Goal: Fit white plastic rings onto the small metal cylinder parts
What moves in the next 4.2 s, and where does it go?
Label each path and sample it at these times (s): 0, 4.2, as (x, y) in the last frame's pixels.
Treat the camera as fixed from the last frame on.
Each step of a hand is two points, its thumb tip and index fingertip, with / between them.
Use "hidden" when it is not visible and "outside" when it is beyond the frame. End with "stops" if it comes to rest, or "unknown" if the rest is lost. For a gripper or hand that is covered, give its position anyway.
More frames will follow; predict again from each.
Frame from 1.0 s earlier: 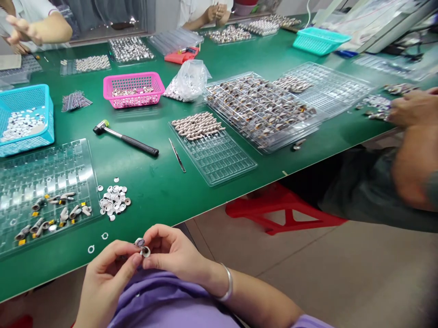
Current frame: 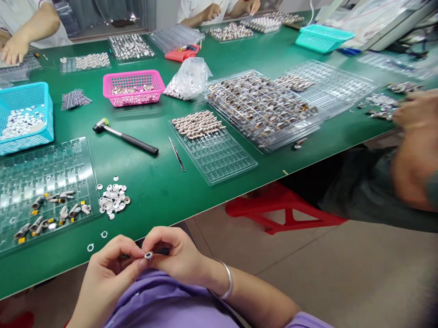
small metallic earbud-shaped part: (148, 256) (122, 287)
left hand: (148, 258)/(142, 260) (129, 300)/(128, 280)
right hand: (138, 263)/(146, 260) (134, 291)/(125, 297)

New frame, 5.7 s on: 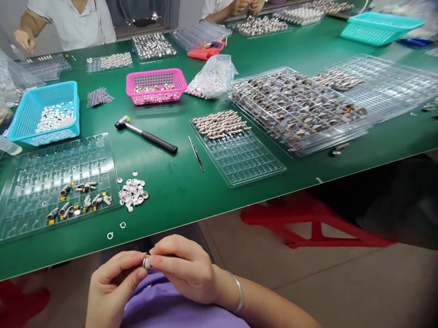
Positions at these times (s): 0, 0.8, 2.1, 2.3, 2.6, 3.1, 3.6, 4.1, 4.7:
left hand: (146, 270)/(144, 262) (146, 272)/(146, 263) (139, 274)/(148, 265) (138, 273)/(149, 263) (138, 271)/(147, 264) (141, 270)/(148, 260) (140, 265)/(147, 255) (137, 268)/(148, 261) (137, 264)/(147, 257)
right hand: (159, 266)/(147, 263) (164, 265)/(149, 264) (158, 260)/(149, 265) (153, 258)/(149, 264) (156, 258)/(149, 265) (155, 257)/(150, 263) (155, 255)/(149, 263) (152, 256)/(151, 261) (155, 254)/(152, 263)

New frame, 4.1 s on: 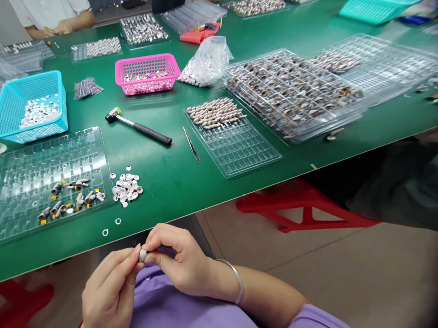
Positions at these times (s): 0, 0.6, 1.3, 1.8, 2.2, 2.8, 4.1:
small metallic earbud-shaped part: (143, 255) (142, 252) (149, 259) (149, 257) (150, 259) (152, 264) (150, 268)
left hand: (133, 266)/(143, 258) (132, 262)/(142, 255) (135, 265)/(150, 260) (138, 260)/(143, 259) (145, 263)/(152, 266) (144, 266)/(152, 261) (145, 278)/(149, 273)
right hand: (147, 253)/(146, 258) (149, 251)/(147, 261) (152, 261)/(155, 264) (154, 262)/(155, 264) (157, 260)/(150, 269) (164, 262)/(152, 267) (167, 263)/(151, 273)

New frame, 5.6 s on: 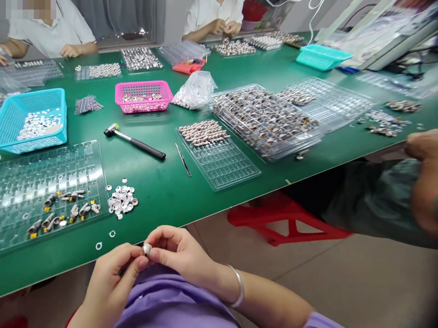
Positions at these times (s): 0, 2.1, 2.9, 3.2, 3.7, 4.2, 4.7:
small metallic earbud-shaped part with yellow tab: (95, 208) (95, 208) (86, 213) (101, 235) (120, 253) (121, 250) (127, 261)
white round plastic cap: hidden hidden hidden hidden (116, 255) (115, 250) (122, 267)
right hand: (147, 255)/(148, 249) (164, 172)/(158, 173) (92, 216)/(87, 217) (104, 242)/(98, 239) (117, 265)/(117, 254) (117, 259)/(117, 254) (127, 266)/(130, 268)

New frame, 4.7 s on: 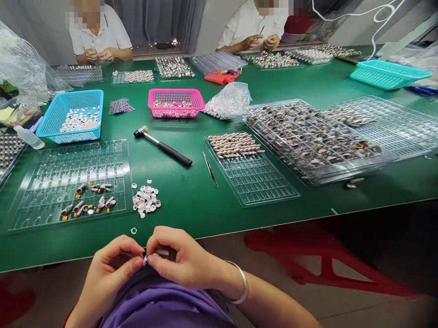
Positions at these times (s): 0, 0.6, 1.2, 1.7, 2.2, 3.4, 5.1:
small metallic earbud-shaped part with yellow tab: (151, 256) (157, 267) (166, 251) (176, 236) (165, 238) (158, 243) (165, 236)
white round plastic cap: (144, 261) (150, 277) (147, 274) hidden hidden hidden hidden
white round plastic cap: hidden hidden hidden hidden (141, 207) (148, 246) (154, 240)
left hand: (143, 259)/(141, 258) (151, 272)/(146, 276) (135, 272)/(143, 281) (138, 205)/(137, 204) (139, 212)/(141, 212) (151, 253)/(148, 244) (154, 246)/(141, 232)
right hand: (152, 261)/(154, 263) (152, 279)/(155, 274) (158, 257)/(166, 255) (167, 239)/(174, 239) (164, 240)/(163, 243) (154, 248)/(158, 249) (156, 249)/(161, 238)

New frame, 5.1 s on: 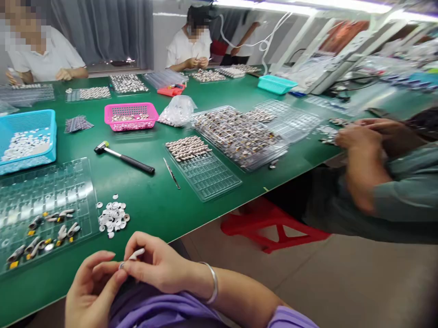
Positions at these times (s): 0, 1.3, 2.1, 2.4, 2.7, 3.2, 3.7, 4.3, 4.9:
small metallic earbud-shaped part with yellow tab: (131, 259) (135, 266) (141, 265) (152, 242) (156, 239) (152, 247) (146, 256) stops
white round plastic cap: (122, 266) (126, 266) (133, 267) (122, 228) hidden hidden hidden hidden hidden
white round plastic cap: hidden hidden hidden hidden hidden (141, 254) (137, 261) (137, 263) (135, 272)
left hand: (121, 273)/(108, 261) (124, 276)/(124, 265) (130, 273)/(132, 275) (124, 232)/(127, 230) (126, 214)/(129, 220) (142, 261)/(142, 250) (140, 269)/(136, 258) (140, 268)/(139, 261) (136, 273)/(139, 269)
right hand: (118, 278)/(129, 262) (137, 268)/(136, 263) (133, 275)/(140, 269) (147, 247)/(149, 247) (151, 244)/(155, 244) (148, 251)/(152, 250) (144, 259)/(148, 261) (144, 262)/(148, 266) (137, 271)/(143, 261)

